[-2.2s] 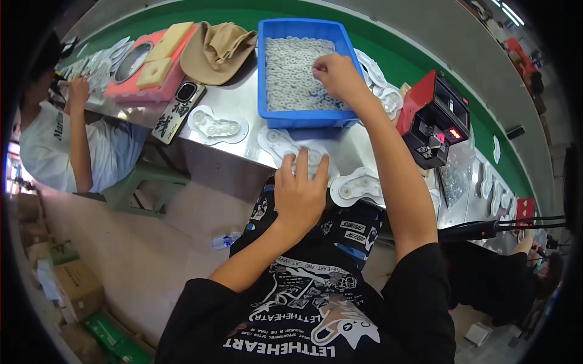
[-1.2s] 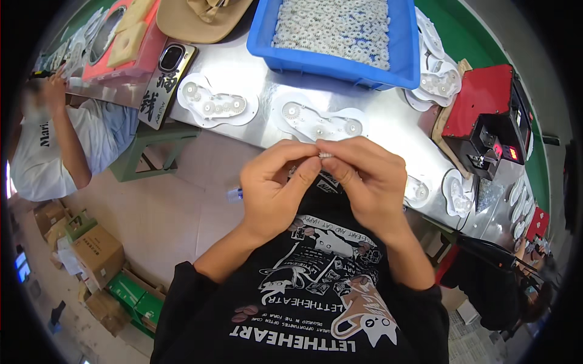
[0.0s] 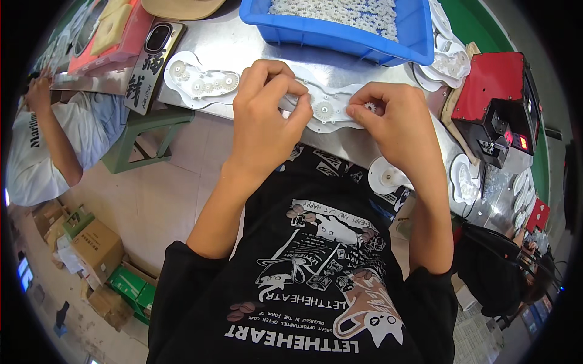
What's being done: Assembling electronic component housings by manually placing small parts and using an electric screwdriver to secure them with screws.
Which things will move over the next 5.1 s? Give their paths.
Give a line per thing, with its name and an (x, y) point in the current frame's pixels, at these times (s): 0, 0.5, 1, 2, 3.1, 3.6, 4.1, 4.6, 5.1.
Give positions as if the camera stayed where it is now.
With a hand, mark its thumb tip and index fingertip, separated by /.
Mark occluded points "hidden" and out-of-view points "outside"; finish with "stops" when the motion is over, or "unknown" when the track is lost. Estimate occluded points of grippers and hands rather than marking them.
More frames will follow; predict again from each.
white plastic gear housing: (323, 104) (323, 103) (327, 102) (321, 98) (321, 102) (296, 87) stops
white plastic gear housing: (390, 176) (390, 176) (390, 176) (390, 176) (390, 176) (407, 166) (380, 143) (388, 147) (386, 146)
white plastic gear housing: (446, 62) (446, 62) (446, 62) (446, 62) (446, 62) (434, 66) (421, 99) (411, 108) (403, 102)
left hand: (300, 96)/(298, 91) (304, 100)/(302, 92) (312, 97)/(309, 93) (299, 91)/(296, 90) (308, 128)/(320, 104) (371, 181)/(388, 165) (354, 151)/(373, 139) (358, 147)/(380, 124) (352, 147)/(375, 120)
right hand: (354, 108)/(359, 105) (356, 93)/(365, 95) (379, 106)/(365, 96) (341, 104)/(346, 98) (433, 87)/(445, 71) (423, 78)/(426, 74) (393, 132)/(399, 123) (434, 119)/(432, 96) (436, 117)/(431, 106)

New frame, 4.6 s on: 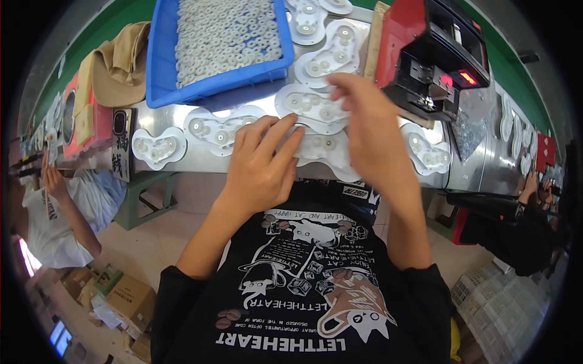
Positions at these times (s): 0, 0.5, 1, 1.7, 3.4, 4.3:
left hand: (290, 159)/(298, 132) (286, 160)/(294, 130) (298, 148)/(293, 118) (305, 139)/(292, 113) outside outside
right hand: (345, 105)/(333, 84) (355, 100)/(347, 92) (335, 97)/(332, 89) (339, 68)/(346, 64) (426, 175)/(425, 166) (440, 198)/(443, 192)

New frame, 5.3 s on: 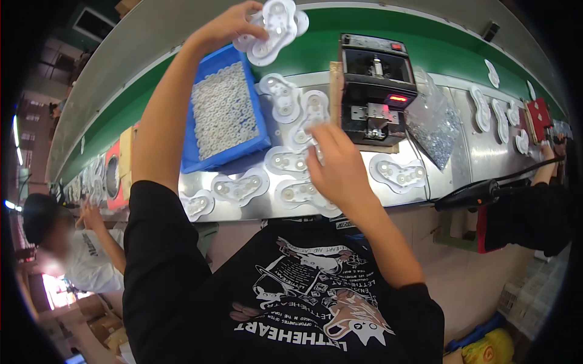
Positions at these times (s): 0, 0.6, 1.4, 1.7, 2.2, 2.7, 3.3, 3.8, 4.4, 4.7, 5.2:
black electric screwdriver: (469, 194) (469, 194) (469, 194) (472, 190) (477, 223) (412, 107) (350, 175) (329, 164) (315, 171) (304, 174) (329, 162)
white plastic gear housing: (305, 195) (305, 195) (319, 197) (324, 186) (328, 182) (329, 180) (323, 182) (315, 184) (316, 183) (311, 181) (317, 183)
stacked white plastic gear housings: (270, 32) (221, 85) stops
left hand: (260, 36)/(264, 18) (214, 85)/(207, 72) (313, 208)/(305, 176) (314, 195)/(299, 172) (323, 194)/(310, 163) (320, 195)/(315, 175) (316, 198)/(304, 179) (313, 198)/(300, 182) (316, 199)/(302, 183) (312, 196)/(299, 181) (216, 124)/(216, 120)
right hand: (315, 148)/(312, 132) (275, 59)/(280, 50) (451, 246)/(489, 258) (465, 192)/(484, 177) (473, 207)/(487, 201) (425, 86)/(420, 60) (390, 165)/(387, 125) (338, 150)/(339, 113) (329, 155)/(329, 119) (305, 167)/(307, 149) (302, 176)/(304, 141)

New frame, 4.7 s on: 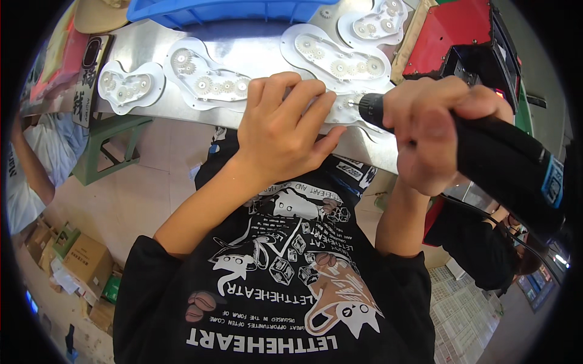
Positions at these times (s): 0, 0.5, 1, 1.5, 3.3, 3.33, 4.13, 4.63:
black electric screwdriver: (469, 146) (469, 127) (489, 178) (482, 176) (553, 174) (550, 172) (466, 142) (462, 143)
white plastic gear housing: (343, 106) (351, 115) (351, 115) (354, 109) (353, 116) (355, 117) (350, 107) (346, 106)
left hand: (332, 127)/(331, 99) outside outside (336, 101)/(338, 92) (322, 130)/(328, 102) (322, 130)/(327, 102) (335, 129)/(335, 102) (338, 130)/(331, 108)
right hand: (423, 109)/(455, 91) (414, 120)/(451, 75) (475, 173)/(508, 134) (475, 177)/(511, 134) unknown

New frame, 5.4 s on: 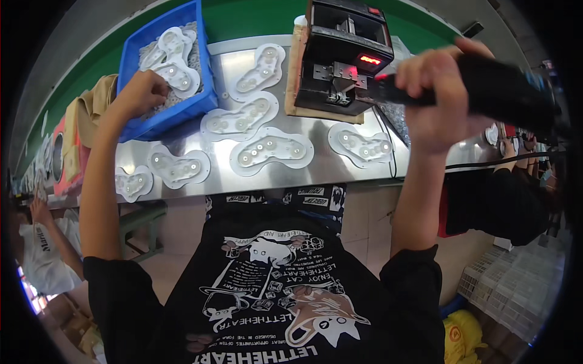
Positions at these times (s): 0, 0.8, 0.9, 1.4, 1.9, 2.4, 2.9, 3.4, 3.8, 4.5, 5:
black electric screwdriver: (469, 89) (429, 59) (431, 61) (429, 34) (421, 57) (383, 90) (343, 111) (332, 115) (453, 150) (438, 200) (428, 205)
white plastic gear housing: (271, 150) (271, 150) (271, 150) (282, 148) (281, 150) (277, 148) (277, 147) (275, 145) (267, 72) outside hidden
white plastic gear housing: hidden hidden hidden hidden hidden hidden hidden hidden (215, 15) (212, 20) (251, 2)
left hand: (158, 102)/(159, 95) (223, 119)/(221, 115) (257, 146)/(256, 139) (275, 154)/(275, 147) (283, 148)/(283, 140) (269, 165)/(263, 144) (275, 163)/(265, 144) (274, 158)/(264, 134) (258, 84)/(241, 69) (214, 31)/(217, 22) (242, 20)/(239, 3)
right hand: (444, 59)/(458, 30) (412, 29)/(420, 16) (436, 36)/(434, 32) outside/(450, 3) (420, 14)/(426, 6) (372, 82)/(372, 37) (312, 107)/(321, 68) (274, 137)/(290, 111) (469, 153)/(480, 131) (435, 197)/(450, 180) (422, 199)/(439, 180)

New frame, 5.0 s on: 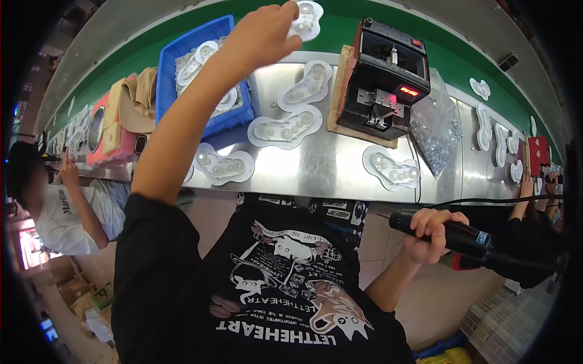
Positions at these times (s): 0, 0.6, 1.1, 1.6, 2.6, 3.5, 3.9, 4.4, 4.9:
black electric screwdriver: (442, 233) (432, 225) (425, 211) (427, 216) (456, 107) (458, 99) (452, 93) (463, 110) (479, 86)
white plastic gear housing: (285, 127) (285, 127) (285, 127) (285, 127) (309, 147) (310, 144) (309, 144) (290, 146) (298, 139)
white plastic gear housing: (302, 21) (318, 173) (319, 173) (237, 94) (195, 74) stops
left hand: (292, 36)/(290, 19) (298, 182)/(307, 161) (310, 194)/(320, 162) (223, 121)/(220, 96) (300, 180)/(305, 166) (301, 180)/(305, 166) (302, 179)/(307, 166) (306, 183)/(309, 169) (298, 181)/(301, 166)
right hand: (437, 227)/(455, 211) (421, 218)/(439, 199) (413, 207)/(433, 189) (411, 205)/(432, 192) (447, 80)/(457, 61) (469, 74)/(463, 79) (444, 64)/(456, 49) (486, 91)/(488, 70) (474, 55)/(486, 36)

